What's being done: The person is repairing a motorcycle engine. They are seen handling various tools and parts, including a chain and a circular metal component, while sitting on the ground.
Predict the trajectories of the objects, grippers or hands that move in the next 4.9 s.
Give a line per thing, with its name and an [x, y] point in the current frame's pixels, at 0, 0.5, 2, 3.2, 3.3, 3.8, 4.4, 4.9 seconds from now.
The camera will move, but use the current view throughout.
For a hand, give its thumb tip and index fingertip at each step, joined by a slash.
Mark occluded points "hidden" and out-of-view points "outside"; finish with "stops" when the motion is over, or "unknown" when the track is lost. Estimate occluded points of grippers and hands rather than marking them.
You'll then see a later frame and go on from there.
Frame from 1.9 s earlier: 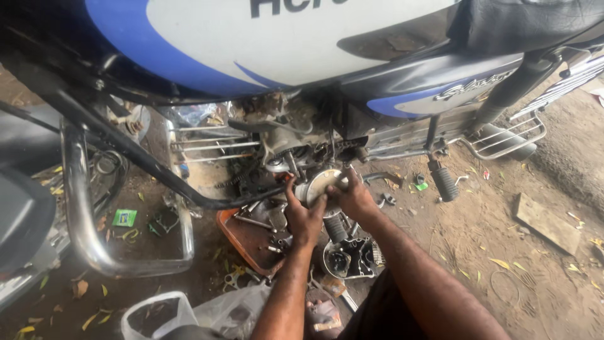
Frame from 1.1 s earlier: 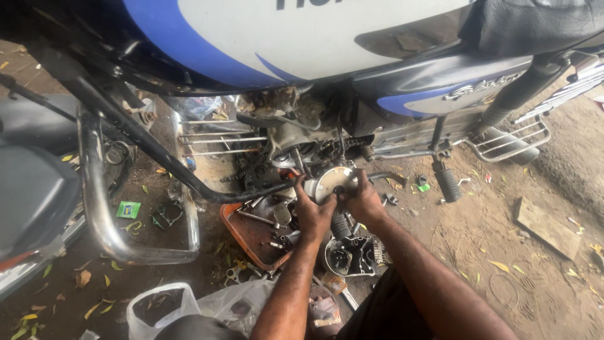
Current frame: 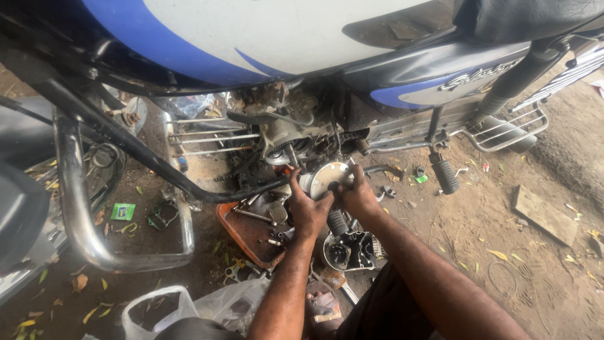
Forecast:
round metal plate with center hole: [333, 183] [333, 184] outside hidden hidden hidden hidden hidden
dirty grey rag: hidden hidden hidden [341, 241] [336, 242] [342, 219] [329, 202] [330, 192]
left hand: [329, 193]/[300, 169] [320, 183]/[298, 164] outside [312, 187]/[314, 192] [311, 182]/[313, 188] [312, 176]/[315, 182] [311, 176]/[308, 186] [309, 180]/[304, 188]
right hand: [339, 187]/[343, 173] [345, 186]/[348, 168] outside [356, 232]/[354, 227] [346, 224]/[349, 223] [352, 205]/[351, 203] [324, 209]/[324, 197] [331, 213]/[324, 205]

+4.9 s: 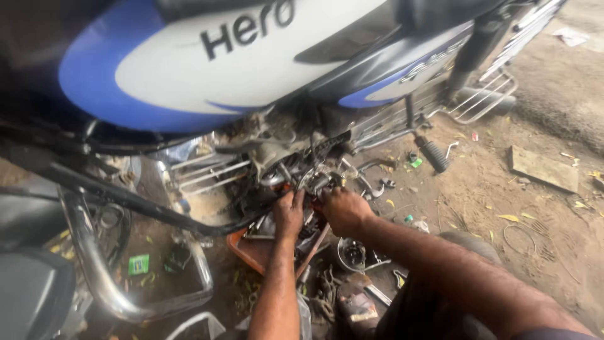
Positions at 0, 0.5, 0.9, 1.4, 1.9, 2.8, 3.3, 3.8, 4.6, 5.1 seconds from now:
round metal plate with center hole: hidden hidden [341, 192] [334, 191] [327, 187] [327, 188] [325, 188] [339, 186] [351, 184] [337, 185]
dirty grey rag: [327, 196] [343, 219] [328, 292] stops
left hand: [302, 190]/[300, 199] [302, 191]/[302, 189] [326, 188]/[321, 205] [321, 193]/[321, 197] [312, 197]/[312, 195] [322, 202]/[292, 194] [302, 211]/[297, 193] [328, 216]/[327, 200] [329, 187]/[332, 185] [298, 196]/[301, 192]
right hand: [329, 217]/[321, 211] [337, 218]/[344, 206] [342, 199]/[348, 188] [365, 186]/[356, 189] [349, 220]/[349, 227] [327, 189]/[339, 173] [326, 186]/[337, 176] [343, 176]/[346, 179] [354, 172]/[346, 179] [355, 173]/[351, 174]

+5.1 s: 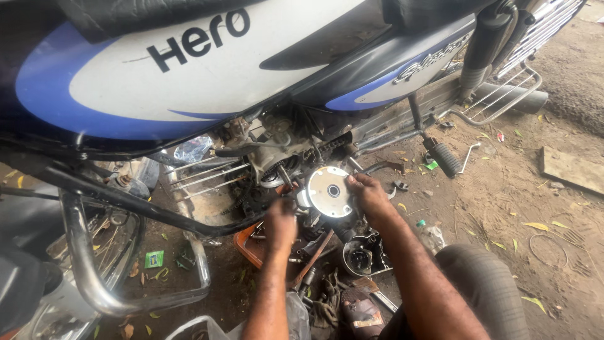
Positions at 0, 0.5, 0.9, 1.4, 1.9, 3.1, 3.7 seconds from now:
dirty grey rag: [326, 300] [326, 300] [326, 300] [326, 300] [326, 300] [326, 300] [308, 295]
left hand: [291, 202]/[297, 198] [326, 196]/[299, 187] [325, 193]/[303, 190] [327, 198]/[303, 188] [328, 202]/[304, 190] [292, 203]/[306, 201] [277, 329]/[277, 337]
right hand: [348, 179]/[346, 179] [338, 194]/[348, 175] [339, 191]/[348, 179] [338, 194]/[346, 180] [335, 200]/[347, 184] [337, 204]/[345, 195] [310, 310]/[311, 305]

